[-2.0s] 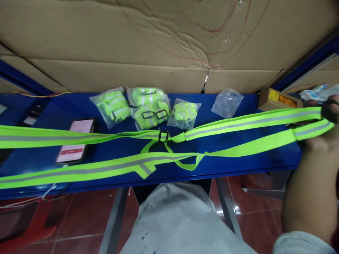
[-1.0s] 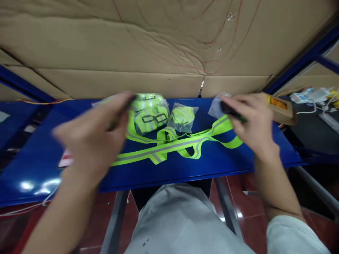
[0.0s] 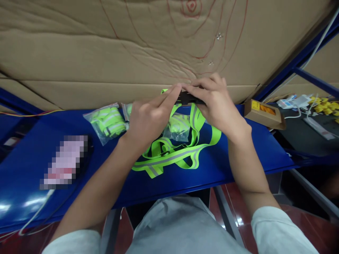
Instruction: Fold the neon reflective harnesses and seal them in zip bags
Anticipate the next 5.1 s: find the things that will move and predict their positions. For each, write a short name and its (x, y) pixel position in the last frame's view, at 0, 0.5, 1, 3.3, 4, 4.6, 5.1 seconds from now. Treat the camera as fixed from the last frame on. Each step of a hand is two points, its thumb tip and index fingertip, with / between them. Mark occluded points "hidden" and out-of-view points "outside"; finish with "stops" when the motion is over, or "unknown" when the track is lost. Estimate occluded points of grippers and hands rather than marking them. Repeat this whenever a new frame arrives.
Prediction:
neon reflective harness: (177, 145) (170, 114) (171, 115) (172, 114) (180, 117) (180, 132) (182, 123)
left hand: (171, 105)/(181, 87) (179, 91)/(179, 65) (183, 107)/(185, 59) (150, 54)/(163, 67) (188, 97)/(185, 91) (189, 115)/(188, 101) (201, 126)/(198, 114)
right hand: (192, 99)/(179, 88) (187, 70)/(180, 43) (205, 68)/(198, 45) (188, 57)/(165, 84) (183, 68)/(171, 79) (177, 104)/(173, 94) (185, 81)/(186, 86)

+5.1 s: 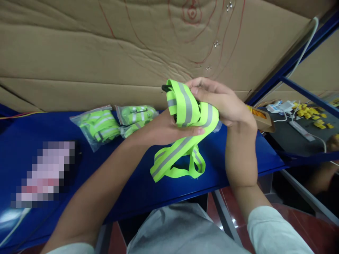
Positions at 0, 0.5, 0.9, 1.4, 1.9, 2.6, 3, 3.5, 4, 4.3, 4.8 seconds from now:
neon reflective harness: (186, 127) (176, 124) (185, 116) (192, 123) (174, 119) (185, 117) (173, 121) (185, 121) (172, 120) (179, 106) (186, 98)
left hand: (206, 130)/(201, 118) (194, 121)/(195, 126) (189, 130)/(191, 121) (200, 141)/(201, 142) (195, 124)/(194, 127) (194, 136)/(193, 134) (195, 128)/(194, 126) (194, 142)/(197, 142) (190, 132)/(188, 125) (186, 130)/(187, 117) (187, 125)/(186, 118)
right hand: (192, 85)/(190, 89) (172, 105)/(170, 95) (190, 88)/(199, 108) (200, 84)/(197, 91) (178, 88)/(169, 96) (192, 80)/(182, 92) (170, 103)/(168, 95) (191, 80)/(180, 92) (164, 120)/(161, 94) (173, 91)/(175, 73) (185, 79)/(180, 85)

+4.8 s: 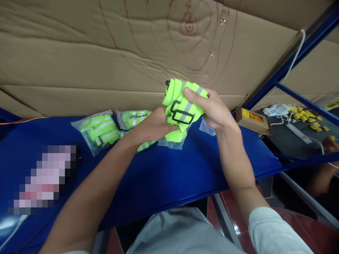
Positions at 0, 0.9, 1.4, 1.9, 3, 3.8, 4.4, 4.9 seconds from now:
neon reflective harness: (184, 104) (173, 100) (173, 98) (167, 99) (156, 122) (162, 145) (164, 142) (163, 141)
clear plastic zip bag: (208, 126) (208, 126) (208, 126) (208, 126) hidden (190, 157) (179, 126) (176, 123)
left hand: (185, 129)/(185, 123) (185, 124)/(182, 120) (179, 116)/(166, 115) (177, 97)/(166, 89) (169, 127)/(163, 110) (168, 149)/(168, 136) (172, 148)/(163, 133) (172, 145)/(160, 131)
right hand: (183, 88)/(179, 93) (166, 123)/(166, 81) (166, 100)/(176, 87) unknown

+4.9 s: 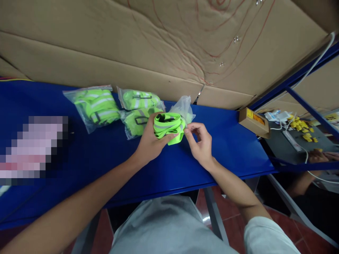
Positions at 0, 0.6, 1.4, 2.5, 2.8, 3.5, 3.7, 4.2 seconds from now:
neon reflective harness: (169, 127) (180, 138) (173, 132) (169, 124) (169, 129) (175, 130) (176, 129) (178, 127)
clear plastic zip bag: (183, 111) (180, 109) (182, 97) (148, 77) (130, 81) (131, 87) (131, 88) (148, 95)
left hand: (179, 133)/(167, 116) (182, 146)/(172, 119) (178, 138)/(170, 117) (164, 118)/(157, 105) (164, 118)/(164, 107) (175, 128)/(171, 114) (177, 130)/(172, 115) (179, 132)/(181, 125)
right hand: (186, 131)/(188, 127) (196, 127)/(195, 125) (184, 144)/(174, 141) (173, 123)/(175, 117) (173, 129)/(174, 120) (175, 127)/(177, 117) (178, 125)/(178, 116) (186, 118)/(181, 114)

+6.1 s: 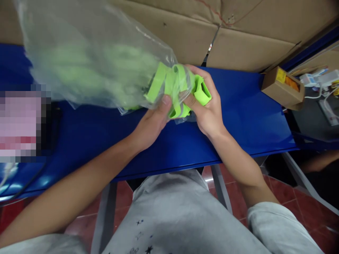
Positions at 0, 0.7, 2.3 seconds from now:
neon reflective harness: (177, 88) (163, 92) (181, 94)
clear plastic zip bag: (103, 56) (99, 58) (194, 93)
right hand: (182, 93)/(184, 70) (169, 103)/(175, 73) (280, 61)/(200, 51)

